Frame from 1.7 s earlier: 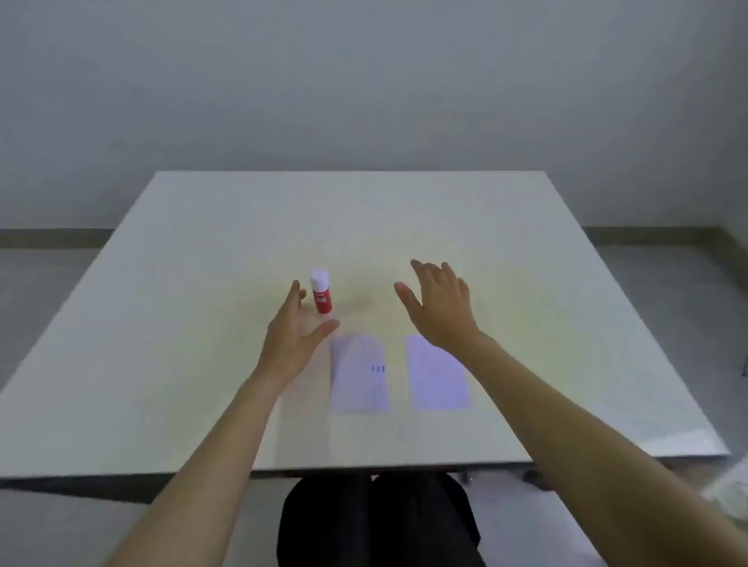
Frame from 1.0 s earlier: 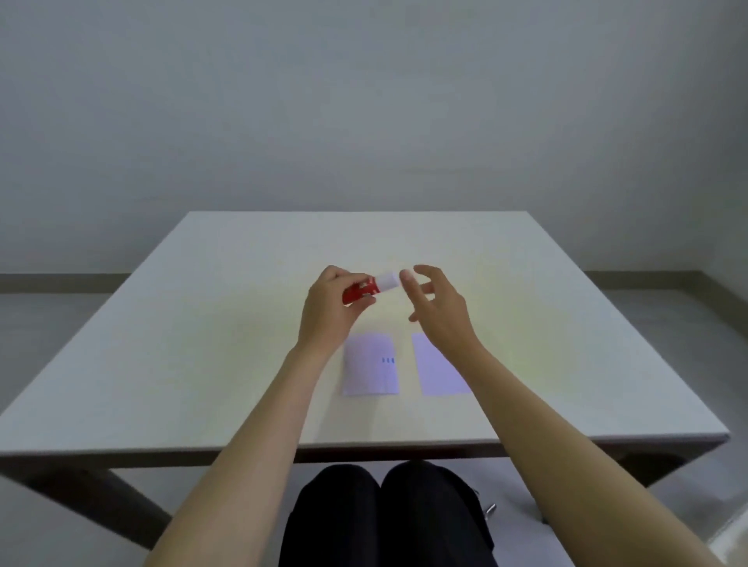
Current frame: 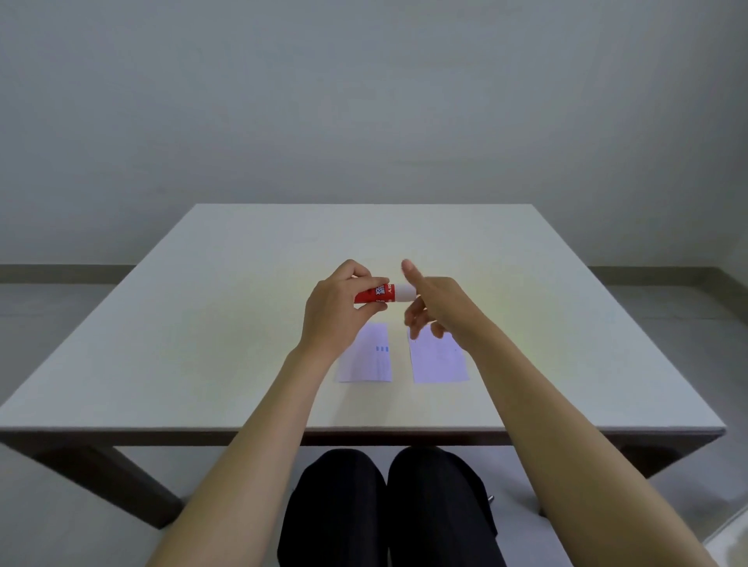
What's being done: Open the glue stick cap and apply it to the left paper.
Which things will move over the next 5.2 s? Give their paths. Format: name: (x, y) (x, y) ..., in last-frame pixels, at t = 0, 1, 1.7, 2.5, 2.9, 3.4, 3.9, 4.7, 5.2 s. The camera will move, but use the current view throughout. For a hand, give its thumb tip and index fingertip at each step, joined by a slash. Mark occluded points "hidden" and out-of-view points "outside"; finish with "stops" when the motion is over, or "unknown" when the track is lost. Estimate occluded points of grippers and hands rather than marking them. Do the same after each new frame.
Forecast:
red glue stick: (378, 293) (359, 298) (376, 285) (376, 284) (375, 285) (374, 288) (410, 294) (362, 331) (375, 322)
white glue stick cap: (406, 292) (484, 296) stops
left hand: (385, 301)/(386, 278) (358, 292)/(361, 282) (376, 279)/(376, 275) (377, 279)/(380, 275) (373, 279)/(376, 276) (374, 286)/(377, 282) (362, 332)/(353, 299) (349, 371)/(345, 317) (349, 375)/(342, 318)
right hand: (398, 270)/(402, 301) (487, 296)/(479, 286) (401, 291)/(389, 318) (403, 284)/(390, 316) (399, 285)/(386, 308) (404, 279)/(391, 323) (421, 282)/(419, 295) (351, 338)/(351, 340) (367, 327)/(365, 330)

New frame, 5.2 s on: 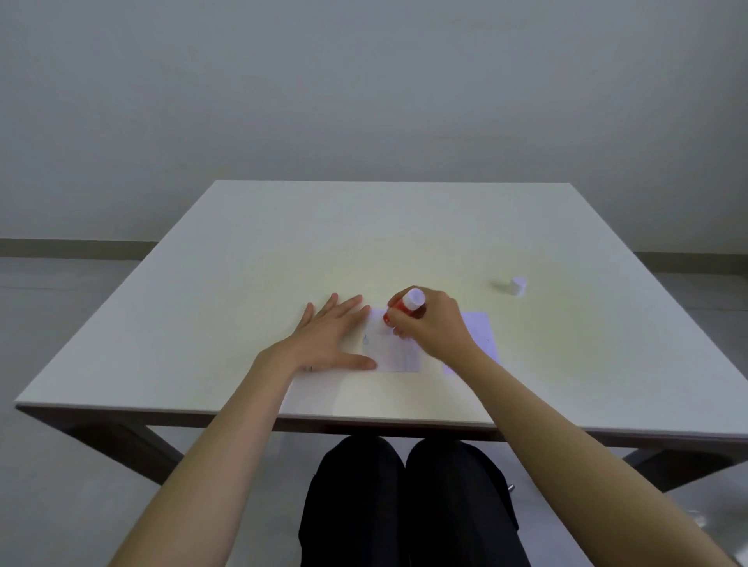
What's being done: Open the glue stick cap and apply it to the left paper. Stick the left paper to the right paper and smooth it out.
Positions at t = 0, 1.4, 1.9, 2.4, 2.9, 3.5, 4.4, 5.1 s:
red glue stick: (403, 309) (424, 332) (433, 304) (406, 315) (429, 292) (387, 269) (332, 265) (332, 265)
paper slip with printed text: (392, 345) (392, 345) (392, 345) (392, 345) (392, 345) (392, 345) (388, 332) (465, 264)
left hand: (375, 363)/(367, 302) (376, 368)/(377, 309) (377, 368)/(376, 309) (377, 368)/(377, 308) (376, 346)/(375, 302) (381, 255)/(379, 263) (333, 249)/(333, 267) (418, 282)/(429, 293)
right hand: (395, 314)/(393, 317) (415, 333)/(412, 339) (429, 307)/(424, 312) (398, 318)/(395, 323) (437, 293)/(441, 291) (412, 303)/(405, 302) (388, 391)/(392, 390) (489, 300)/(491, 302)

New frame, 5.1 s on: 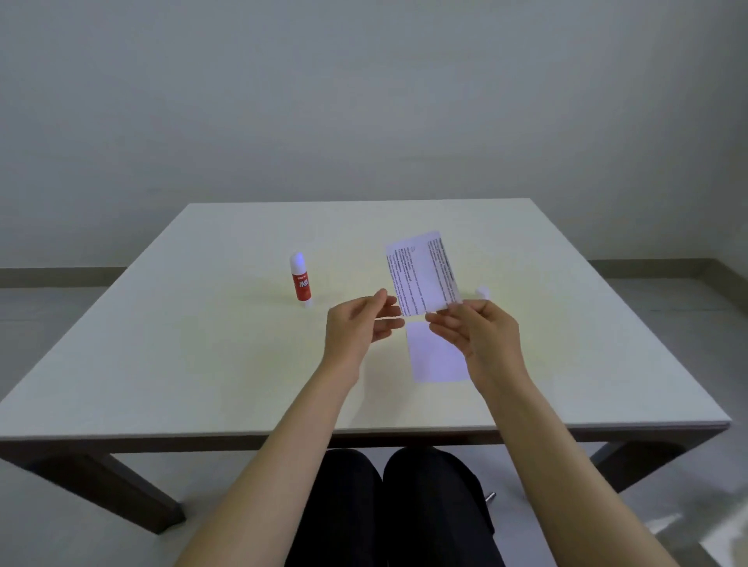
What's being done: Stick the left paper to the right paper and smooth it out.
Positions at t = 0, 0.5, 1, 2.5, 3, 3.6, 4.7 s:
paper slip with printed text: (422, 275) (433, 332) (438, 344) (420, 348) (393, 342) (381, 348) (381, 348)
left hand: (384, 294)/(395, 304) (406, 344)/(409, 348) (410, 356)/(413, 361) (409, 370)/(406, 324) (380, 372)/(374, 317) stops
right hand: (451, 309)/(452, 310) (462, 359)/(464, 367) (469, 369)/(470, 377) (444, 367)/(436, 348) (364, 386)/(365, 347) (374, 345)/(388, 307) (387, 371)/(401, 326)

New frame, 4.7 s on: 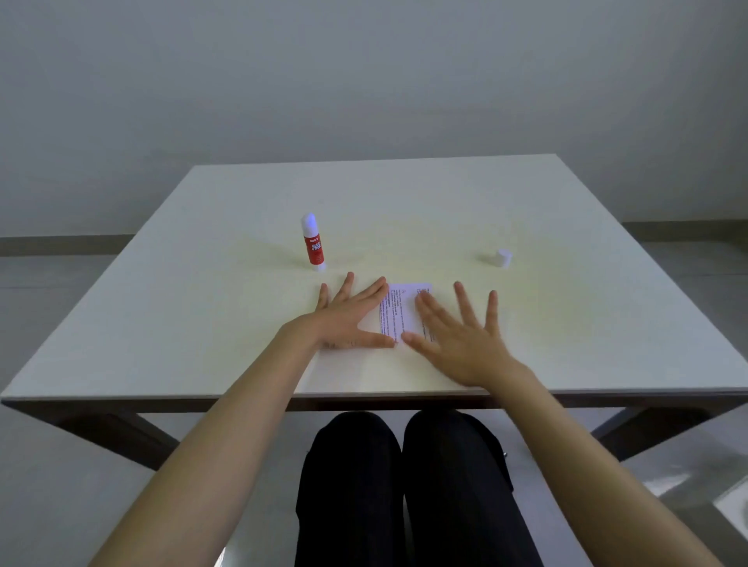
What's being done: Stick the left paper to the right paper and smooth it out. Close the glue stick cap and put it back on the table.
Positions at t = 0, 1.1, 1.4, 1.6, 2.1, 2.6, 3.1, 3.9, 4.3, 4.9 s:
red glue stick: (313, 244) (313, 244) (313, 244) (313, 244) (313, 244) (313, 244) (381, 241) (389, 255) (386, 256) (384, 258)
left hand: (396, 341)/(386, 280) (396, 342)/(386, 280) (395, 342)/(387, 279) (395, 340)/(386, 280) (385, 330)/(379, 282) (317, 249)/(284, 229) (394, 238)/(389, 240) (399, 251)/(396, 247) (394, 250)/(391, 246) (391, 252)/(389, 248)
right hand: (404, 335)/(417, 290) (385, 379)/(387, 317) (419, 327)/(427, 283) (394, 359)/(389, 314) (377, 366)/(385, 316) (411, 316)/(412, 291) (416, 259)/(393, 268) (414, 261)/(402, 287) (422, 253)/(394, 290) (408, 272)/(400, 282)

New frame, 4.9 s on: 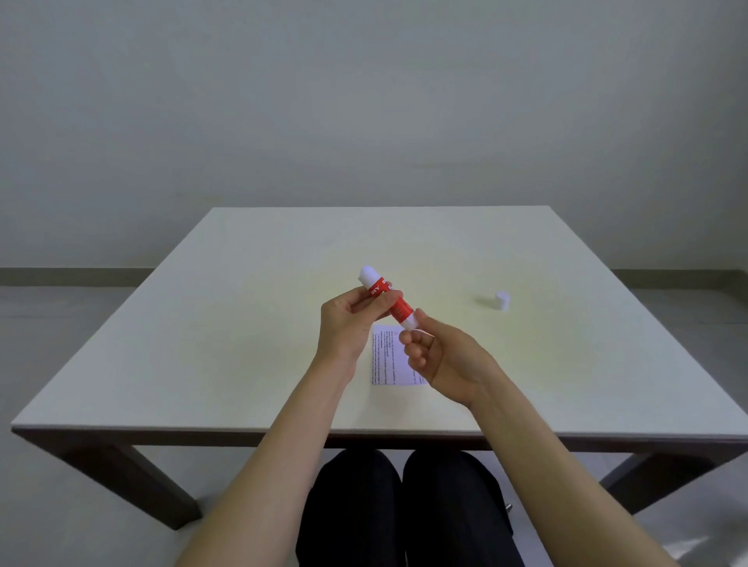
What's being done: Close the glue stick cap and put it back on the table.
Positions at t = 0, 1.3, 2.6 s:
red glue stick: (390, 298) (388, 308) (371, 312)
white glue stick cap: (503, 300) (426, 289) (390, 305)
left hand: (397, 293)/(396, 289) (393, 318)/(391, 302) (378, 324)/(380, 306)
right hand: (412, 312)/(406, 321) (423, 292)/(420, 278) (385, 290)/(401, 306)

